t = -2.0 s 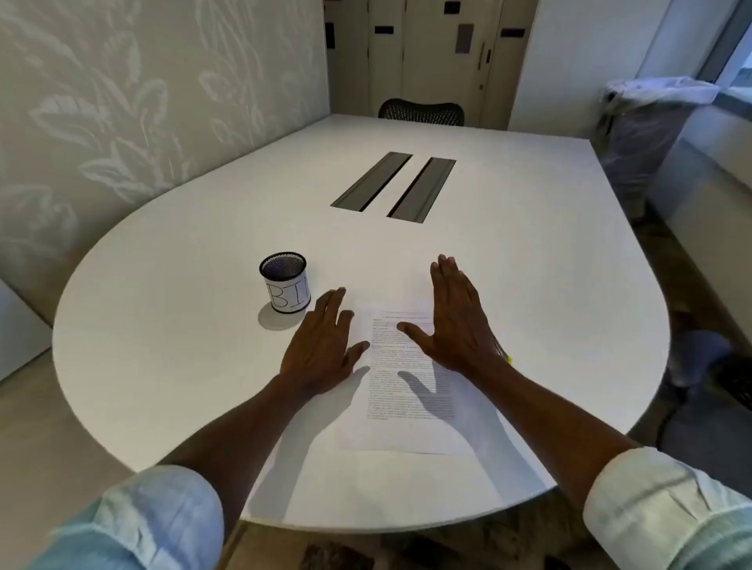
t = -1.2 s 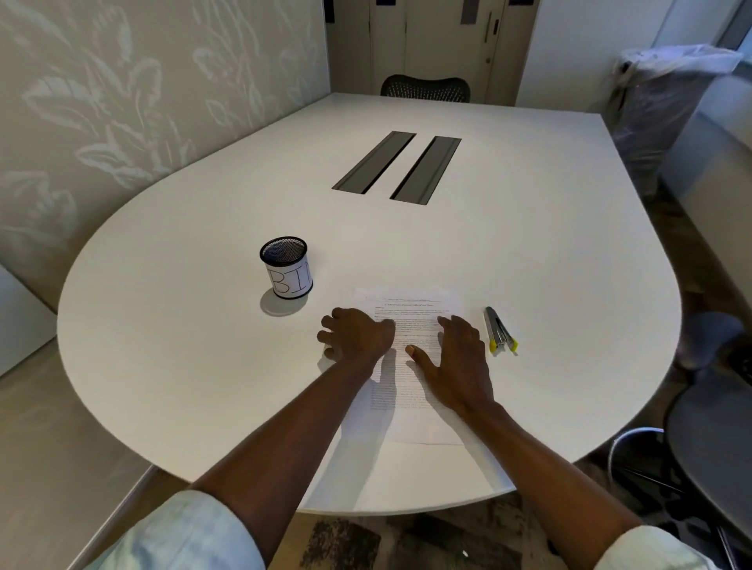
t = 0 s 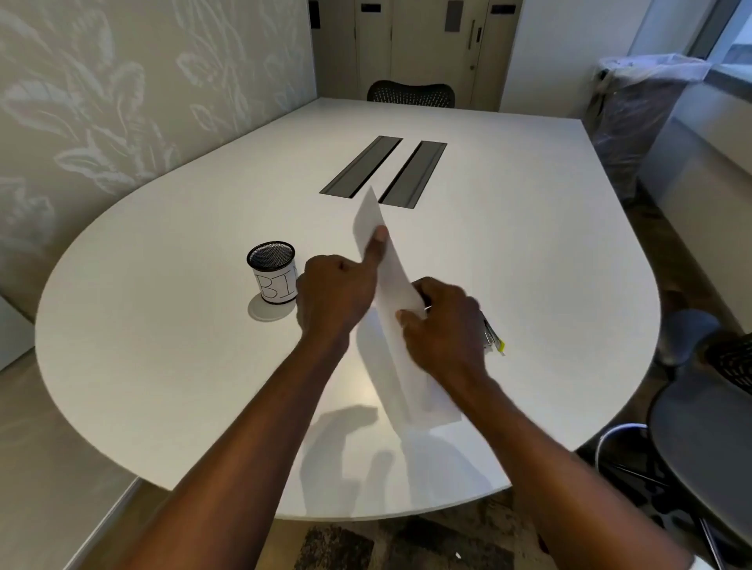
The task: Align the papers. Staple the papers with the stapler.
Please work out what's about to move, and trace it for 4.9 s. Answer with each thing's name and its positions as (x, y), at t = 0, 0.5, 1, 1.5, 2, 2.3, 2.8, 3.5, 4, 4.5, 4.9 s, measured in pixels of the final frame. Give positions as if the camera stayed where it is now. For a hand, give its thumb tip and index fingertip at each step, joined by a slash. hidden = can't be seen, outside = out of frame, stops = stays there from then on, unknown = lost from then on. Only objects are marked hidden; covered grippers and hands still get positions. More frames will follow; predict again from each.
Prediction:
stack of printed white papers: (402, 320) (403, 337) (396, 388) (406, 396) (413, 398) (404, 400) stops
small metal stapler with yellow tips: (490, 335) (490, 335) (490, 335) (490, 335) (480, 319) (435, 316) (403, 313) (391, 321) stops
left hand: (382, 228)/(369, 286) (347, 303)/(338, 314) (345, 365)/(327, 365) (386, 352)/(348, 326) (401, 352)/(363, 326) (399, 352)/(359, 318) (385, 346)/(360, 320) stops
right hand: (406, 314)/(407, 303) (442, 318)/(445, 301) (440, 370)/(444, 343) (443, 364)/(449, 342) (478, 327)/(486, 312) (442, 309)/(439, 301) (395, 310)/(399, 310) (394, 320)/(392, 313) stops

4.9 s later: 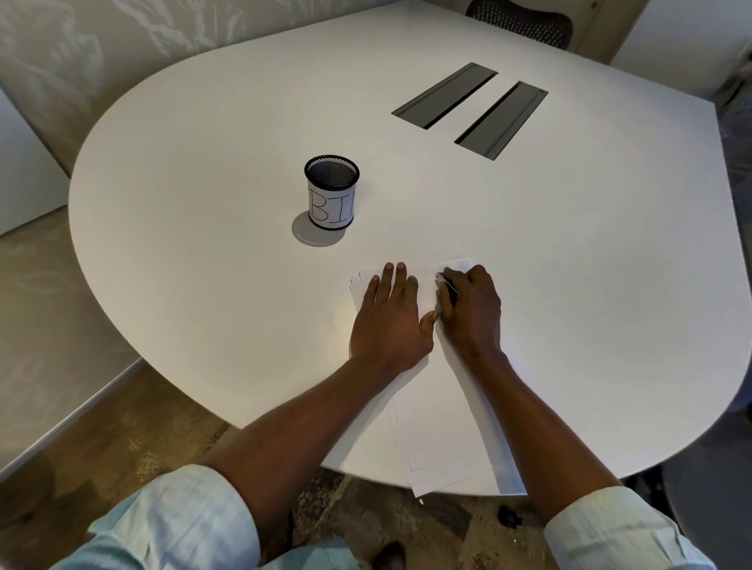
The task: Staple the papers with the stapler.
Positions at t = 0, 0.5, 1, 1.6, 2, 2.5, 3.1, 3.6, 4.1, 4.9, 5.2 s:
small metal stapler with yellow tips: (450, 287) (464, 283) (455, 286) (453, 284) (456, 286) (456, 287) (454, 281) (455, 284) (458, 284) (457, 284) (466, 278)
right hand: (447, 285)/(447, 275) (453, 275)/(455, 270) (446, 283)/(448, 274) (447, 280)/(447, 269) (447, 284)/(450, 278) (446, 285)/(450, 279) (447, 278)/(448, 271) (445, 285)/(447, 277) (446, 279)/(447, 277) (443, 281)/(446, 275) (453, 271)/(456, 270)

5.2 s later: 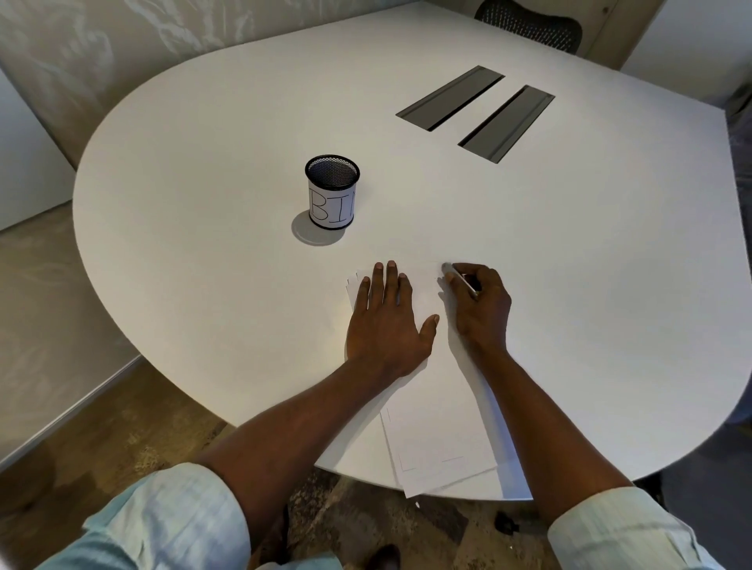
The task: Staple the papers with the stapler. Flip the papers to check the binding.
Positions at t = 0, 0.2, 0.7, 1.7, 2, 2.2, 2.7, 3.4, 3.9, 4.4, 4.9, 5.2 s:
stack of printed white papers: (425, 367) (425, 367) (428, 369) (479, 333) (531, 274) (552, 239) (460, 338) (481, 356) (483, 361) (482, 363) stops
small metal stapler with yellow tips: (463, 280) (481, 278) (497, 278) (534, 275) (594, 213) (597, 208) (442, 351) (440, 347) (440, 351) (443, 356) (443, 353) (434, 355)
left hand: (432, 314)/(399, 272) (433, 313)/(399, 273) (450, 309)/(406, 259) (437, 248)/(430, 239) (441, 188)/(424, 203) (427, 156)/(455, 216) (392, 296)/(388, 300) (405, 316)/(400, 325) (406, 323)/(401, 320) (405, 325)/(396, 323) (408, 325)/(398, 322) (406, 327)/(400, 329)
right hand: (451, 273)/(454, 272) (473, 263)/(473, 268) (489, 257)/(489, 268) (490, 269)/(501, 283) (560, 211)/(572, 216) (572, 209)/(574, 205) (397, 377)/(418, 342) (425, 346)/(432, 329) (423, 350)/(429, 334) (424, 353)/(430, 336) (426, 352)/(429, 337) (416, 358)/(425, 343)

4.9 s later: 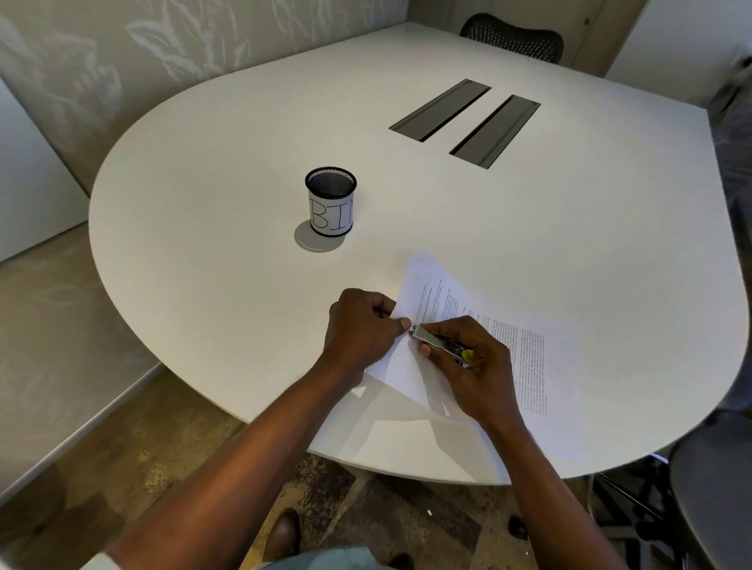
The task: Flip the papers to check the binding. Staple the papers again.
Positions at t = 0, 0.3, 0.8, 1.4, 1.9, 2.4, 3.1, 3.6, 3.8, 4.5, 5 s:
stack of printed white papers: (481, 353) (481, 358) (483, 366) (487, 365) (484, 365) (488, 371) (466, 365) (461, 370) stops
small metal stapler with yellow tips: (442, 344) (434, 347) (431, 341) (421, 342) (412, 341) (424, 329) (486, 296) (594, 298) (614, 315) (616, 332) (634, 348)
left hand: (408, 320)/(399, 318) (406, 322)/(401, 324) (408, 331)/(382, 334) (409, 333)/(372, 344) (403, 334)/(375, 357) (400, 327)/(388, 348) (404, 334)/(383, 339) (391, 334)/(365, 322) (392, 336)/(365, 323) (391, 336)/(363, 316) (387, 317)/(365, 322)
right hand: (426, 343)/(428, 329) (417, 351)/(425, 336) (413, 345)/(420, 337) (416, 341)/(423, 335) (415, 342)/(421, 336) (428, 334)/(434, 324) (494, 307)/(484, 305) (545, 312)/(557, 302) (559, 321)/(569, 314) (570, 336)/(578, 329) (547, 326)/(566, 308)

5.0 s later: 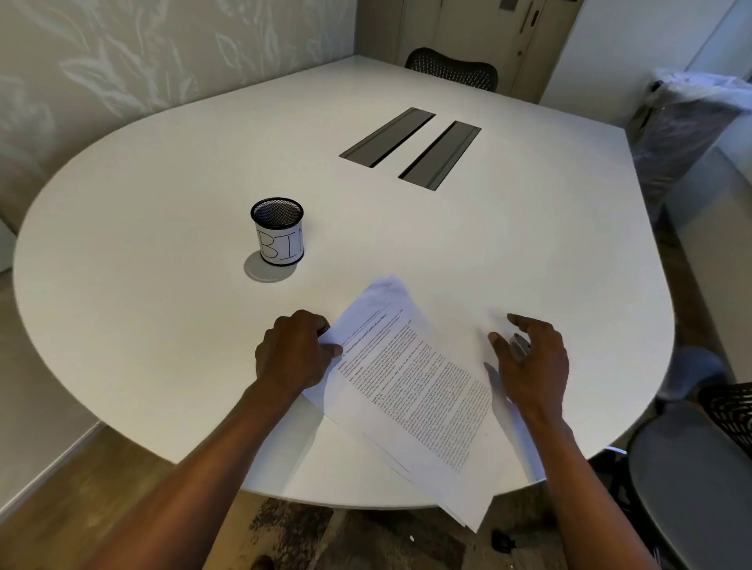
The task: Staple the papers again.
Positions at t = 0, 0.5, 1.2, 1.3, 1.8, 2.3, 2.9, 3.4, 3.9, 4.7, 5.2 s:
stack of printed white papers: (411, 390) (422, 315) (414, 264) (416, 262) (418, 265) (415, 262) (410, 262) (408, 262) (403, 261) (386, 322) (379, 359)
left hand: (339, 344)/(315, 351) (364, 236)/(347, 224) (362, 267)/(355, 240) (364, 266)/(359, 242) (359, 278)/(350, 257) (355, 284)/(344, 264) (356, 292)/(347, 271) (354, 292)/(342, 271) (350, 296)/(337, 276) (339, 301)/(341, 293) (317, 286)/(308, 314)
right hand: (494, 338)/(510, 320) (459, 298)/(466, 285) (446, 290)/(459, 266) (446, 287)/(459, 264) (444, 295)/(454, 273) (441, 305)/(448, 286) (438, 307)/(445, 287) (435, 308)/(442, 291) (432, 312)/(441, 293) (423, 349)/(424, 341) (419, 381)/(417, 374)

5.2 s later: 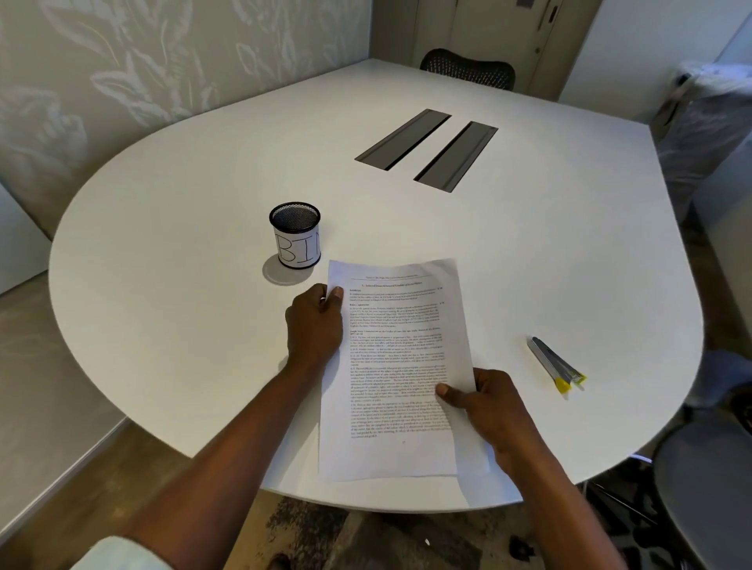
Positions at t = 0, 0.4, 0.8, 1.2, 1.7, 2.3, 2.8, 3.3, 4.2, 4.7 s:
stack of printed white papers: (396, 362) (398, 373) stops
small metal stapler with yellow tips: (555, 363) (553, 360) (552, 358) (550, 352) (495, 303) (389, 261) (370, 263) (370, 263) (505, 331) (520, 348)
left hand: (334, 289)/(326, 317) (335, 302)/(329, 328) (339, 305)/(333, 330) (339, 306)/(333, 331) (341, 305)/(334, 332) (347, 306)/(341, 324) (348, 304)/(341, 324) (348, 304)/(343, 324) (349, 309)/(338, 333) (349, 311)/(339, 336)
right hand: (436, 384)/(434, 377) (498, 363)/(496, 360) (538, 367)/(568, 341) (539, 364)/(548, 358) (500, 306)/(483, 298) (378, 274)/(384, 254) (360, 282)/(365, 261) (362, 280)/(366, 265) (499, 332)/(514, 323) (515, 349)/(531, 351)

